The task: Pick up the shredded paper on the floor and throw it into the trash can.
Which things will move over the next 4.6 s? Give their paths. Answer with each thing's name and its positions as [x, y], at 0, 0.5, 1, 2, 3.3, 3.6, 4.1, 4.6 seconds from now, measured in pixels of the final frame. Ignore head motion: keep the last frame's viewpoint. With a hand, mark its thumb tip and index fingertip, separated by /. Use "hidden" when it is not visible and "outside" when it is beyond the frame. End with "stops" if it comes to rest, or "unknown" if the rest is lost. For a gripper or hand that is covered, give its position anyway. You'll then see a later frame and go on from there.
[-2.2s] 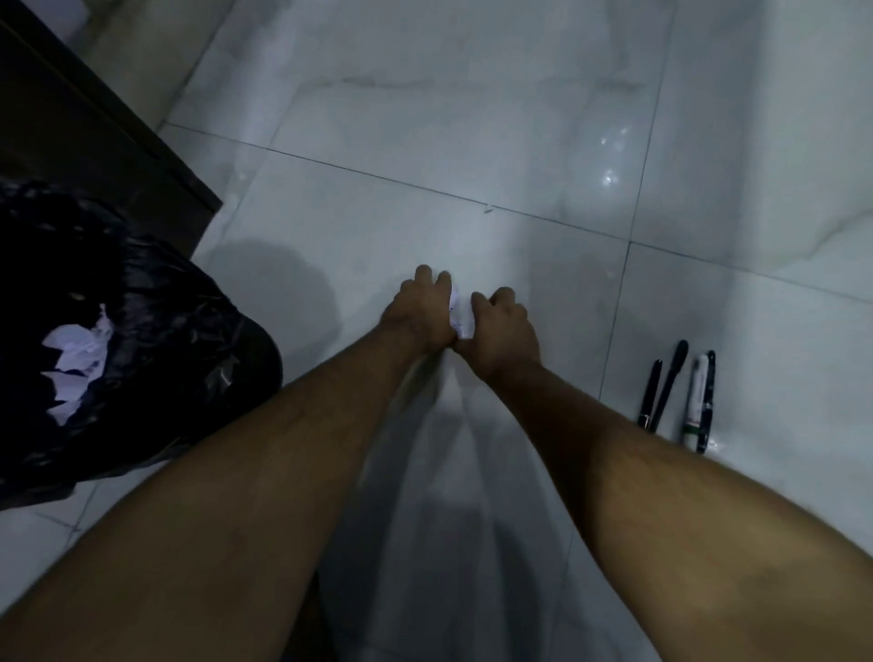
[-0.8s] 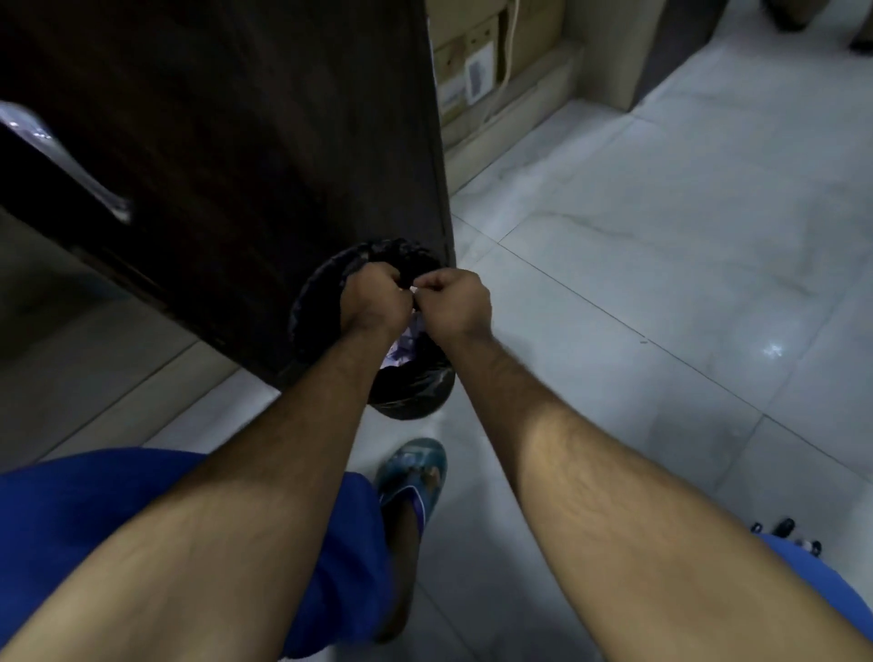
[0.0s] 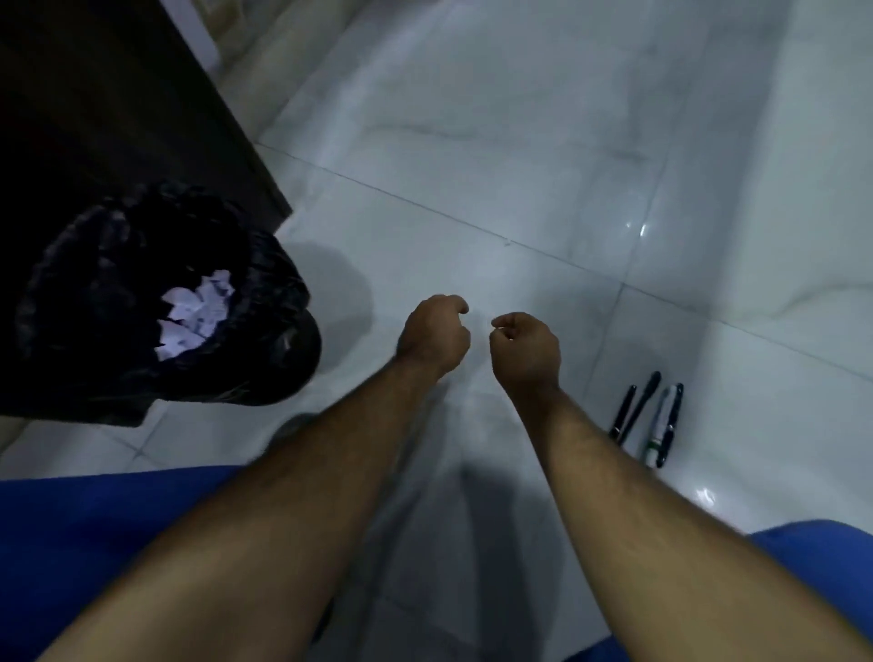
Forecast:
tiny white paper scrap: [507, 243] [507, 243] [507, 243] [506, 240] hidden [442, 363] [224, 210] hidden
left hand: [458, 329]/[460, 309] [465, 357]/[462, 353] [456, 326]/[458, 331] [449, 301]/[452, 305] [444, 360]/[447, 367] [430, 347]/[433, 350] [213, 222]/[229, 224] [151, 288]/[171, 272]
right hand: [504, 337]/[497, 324] [486, 371]/[498, 352] [492, 339]/[500, 323] [519, 251]/[512, 248] [488, 394]/[489, 379] [451, 361]/[456, 346] [241, 227]/[235, 202] [212, 257]/[193, 248]

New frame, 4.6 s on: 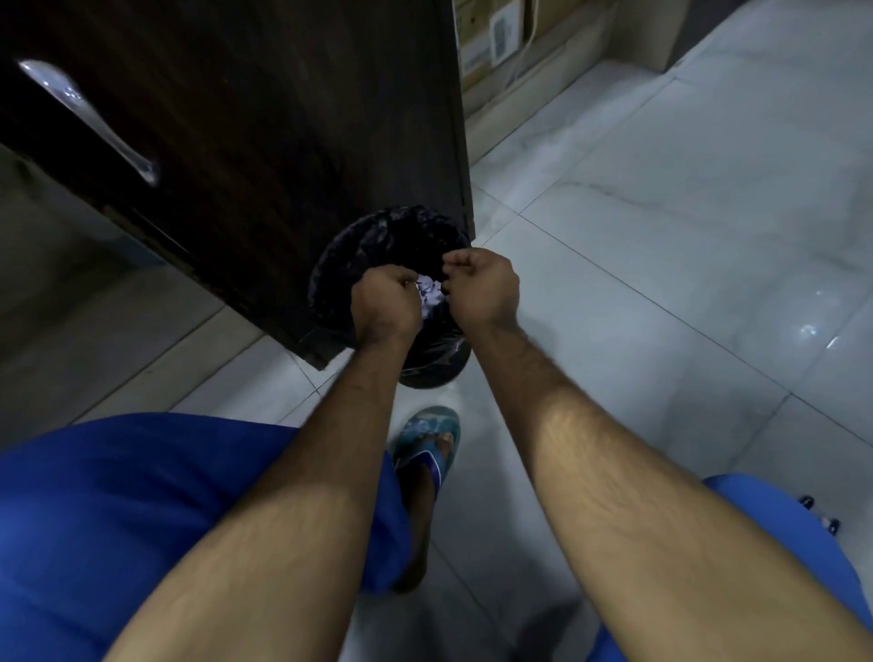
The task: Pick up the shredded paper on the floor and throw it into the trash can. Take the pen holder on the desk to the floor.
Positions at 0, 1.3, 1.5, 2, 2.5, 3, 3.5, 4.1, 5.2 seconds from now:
trash can with black liner: [390, 287] [390, 287] [393, 286] [422, 277] [429, 268] [439, 284] stops
left hand: [408, 283]/[419, 275] [486, 274]/[489, 267] [453, 330]/[442, 325] [402, 357]/[408, 358] [468, 276]/[462, 266] outside unknown
right hand: [452, 274]/[440, 263] [492, 297]/[485, 299] [449, 290]/[464, 297] [464, 289]/[487, 281] [529, 235]/[541, 232] outside unknown

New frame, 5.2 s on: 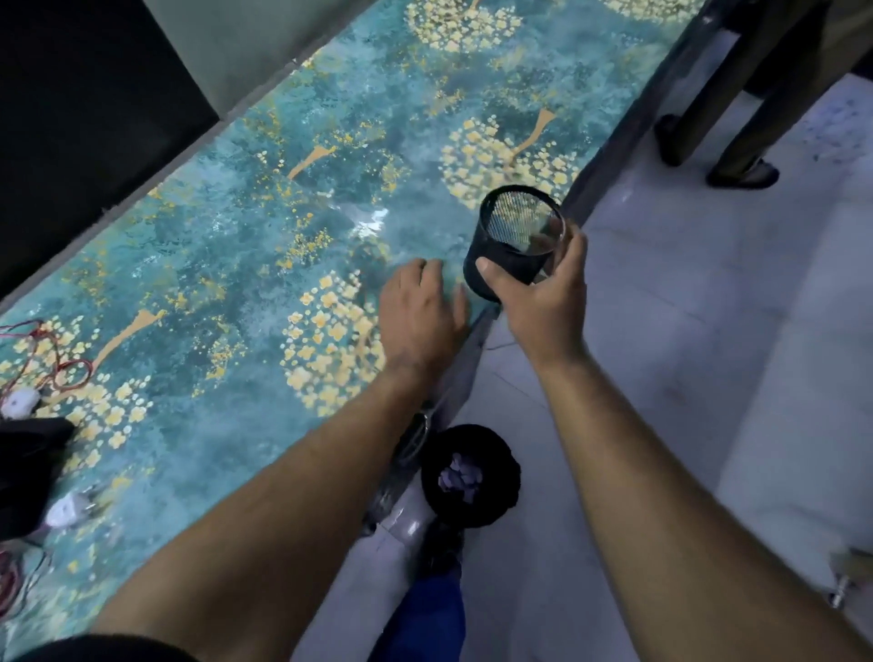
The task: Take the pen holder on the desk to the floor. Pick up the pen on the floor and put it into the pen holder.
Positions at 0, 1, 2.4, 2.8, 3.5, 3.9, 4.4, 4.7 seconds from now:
black mesh pen holder: [513, 243] outside [608, 584] [613, 581] [620, 575] stops
left hand: [458, 290]/[436, 280] [680, 609]/[680, 606] [566, 559]/[560, 544] [577, 564]/[573, 551] [545, 551]/[540, 542] [553, 545]/[551, 537] stops
right hand: [482, 259]/[552, 224] outside [595, 584]/[623, 579] [596, 582]/[627, 581] [564, 568]/[568, 568] [562, 567]/[565, 564] stops

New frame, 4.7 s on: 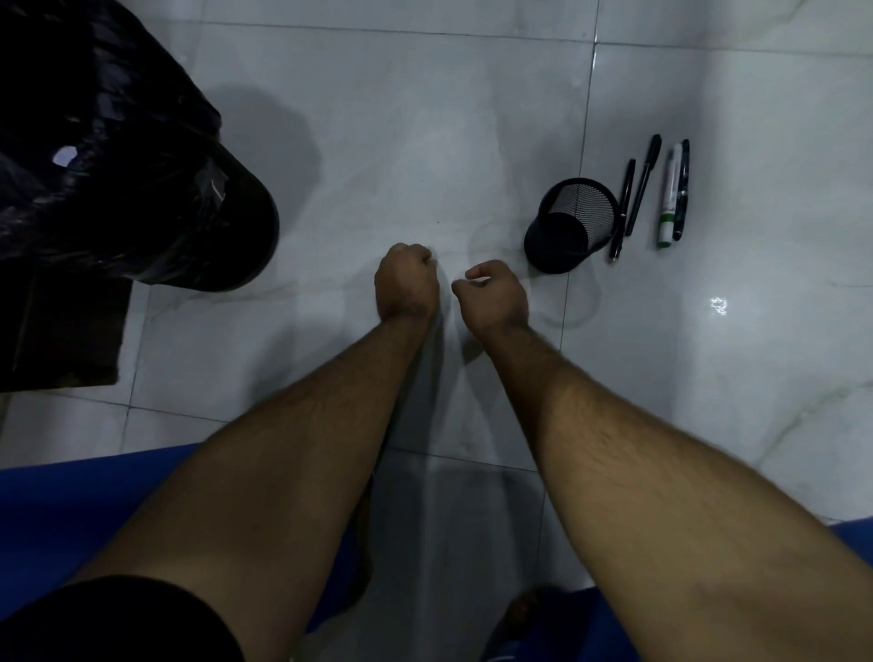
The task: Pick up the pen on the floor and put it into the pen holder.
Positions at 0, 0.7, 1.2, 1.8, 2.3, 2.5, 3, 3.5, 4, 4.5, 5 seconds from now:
black mesh pen holder: [570, 225] [570, 225] [570, 225] [570, 225] [570, 225] [584, 228] [680, 272] [685, 271] [719, 257] [730, 296] [705, 303]
black pen with gold trim: [623, 210] [623, 210] [623, 210] [623, 210] [623, 210] [623, 210] [625, 207] [628, 215] [713, 233] [737, 262] [712, 272]
left hand: [422, 253]/[420, 250] [401, 223]/[408, 228] outside/[6, 23] [154, 1]/outside [581, 176]/[574, 164] [558, 198]/[565, 192] [655, 203]/[616, 200] [637, 215]/[629, 225] [701, 207]/[704, 205] [671, 185]/[657, 202] [705, 200]/[648, 195]
right hand: [458, 280]/[469, 273] [442, 250]/[445, 243] [169, 80]/[182, 77] [287, 63]/[275, 54] [578, 219]/[660, 200] [542, 247]/[616, 218] [637, 270]/[726, 259] [644, 268]/[734, 255] [672, 258]/[775, 244] [689, 290]/[782, 289] [669, 294]/[751, 291]

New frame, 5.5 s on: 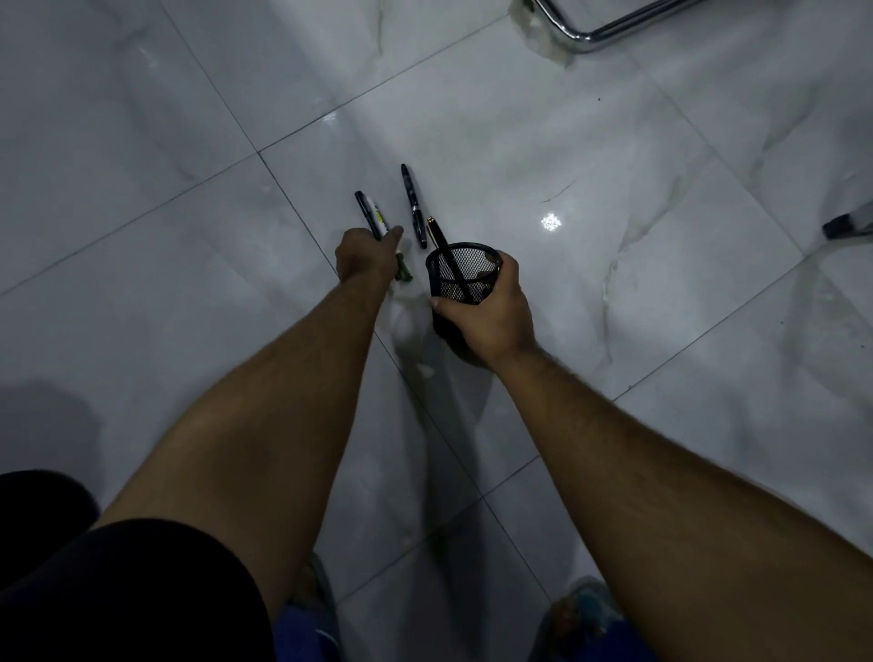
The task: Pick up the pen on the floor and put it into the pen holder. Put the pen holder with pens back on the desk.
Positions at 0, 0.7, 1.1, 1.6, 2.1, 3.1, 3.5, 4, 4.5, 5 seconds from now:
black mesh pen holder: [465, 283] [455, 255] [476, 246] [479, 252] [452, 247] [469, 252] [444, 232] [429, 156] hidden hidden
black pen with gold trim: [450, 259] [442, 246] [460, 218] [461, 225] [458, 225] [453, 225] [432, 204] [415, 131] hidden hidden
slim black capped pen: [374, 227] [433, 206] [478, 210] [479, 217] [450, 210] [480, 219] [459, 193] [458, 120] hidden hidden
white marker with green cap: [389, 239] [396, 235] [400, 232] [392, 224] [435, 236] [438, 232] [419, 218] [393, 128] hidden hidden
thick black pen with silver markings: [413, 206] [413, 206] [413, 206] [413, 206] [413, 206] [379, 202] [411, 127] [424, 146] hidden hidden
left hand: [402, 224]/[384, 247] [444, 220]/[438, 217] [399, 225]/[392, 232] [398, 219]/[394, 235] [415, 234]/[432, 218] [379, 183]/[371, 180] [402, 95]/[391, 43] [333, 77]/[343, 51] unknown
right hand: [432, 299]/[482, 255] [419, 271]/[476, 226] [442, 266]/[499, 221] [445, 273]/[504, 225] [423, 272]/[468, 225] [433, 272]/[486, 232] [408, 253]/[464, 209] [389, 192]/[463, 134] unknown

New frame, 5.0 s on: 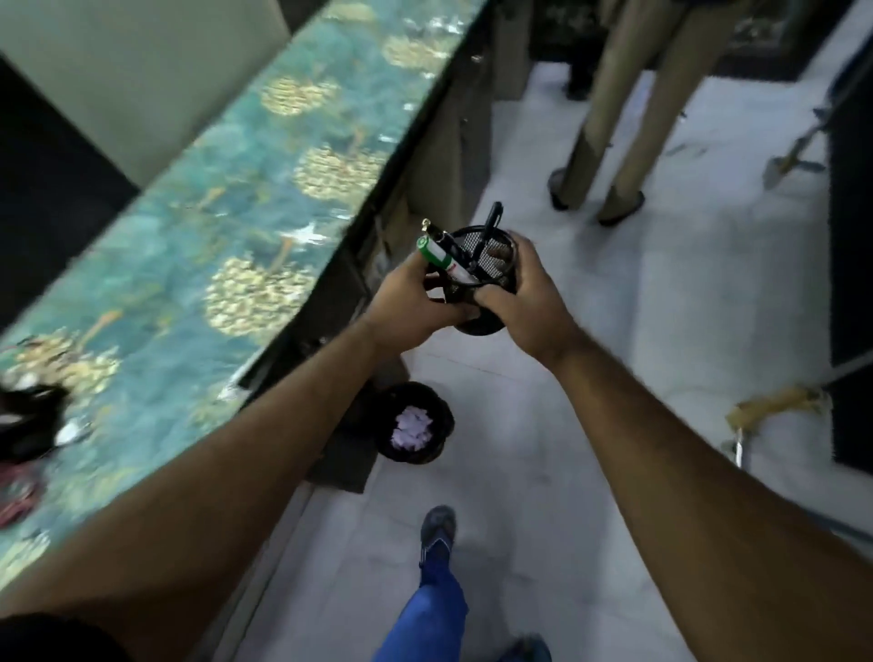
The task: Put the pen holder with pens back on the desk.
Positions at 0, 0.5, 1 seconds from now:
black mesh pen holder: [479, 273] [209, 233] [221, 223]
black pen with gold trim: [452, 247] [195, 233] [214, 223]
slim black capped pen: [487, 232] [213, 208] [222, 203]
white marker with green cap: [445, 261] [186, 240] [208, 231]
thick black pen with silver markings: [460, 255] [149, 216] [174, 200]
left hand: [475, 312]/[461, 264] [233, 258]/[212, 237] [240, 236]/[215, 227]
right hand: [481, 296]/[484, 243] [207, 246]/[213, 209] [243, 233]/[236, 214]

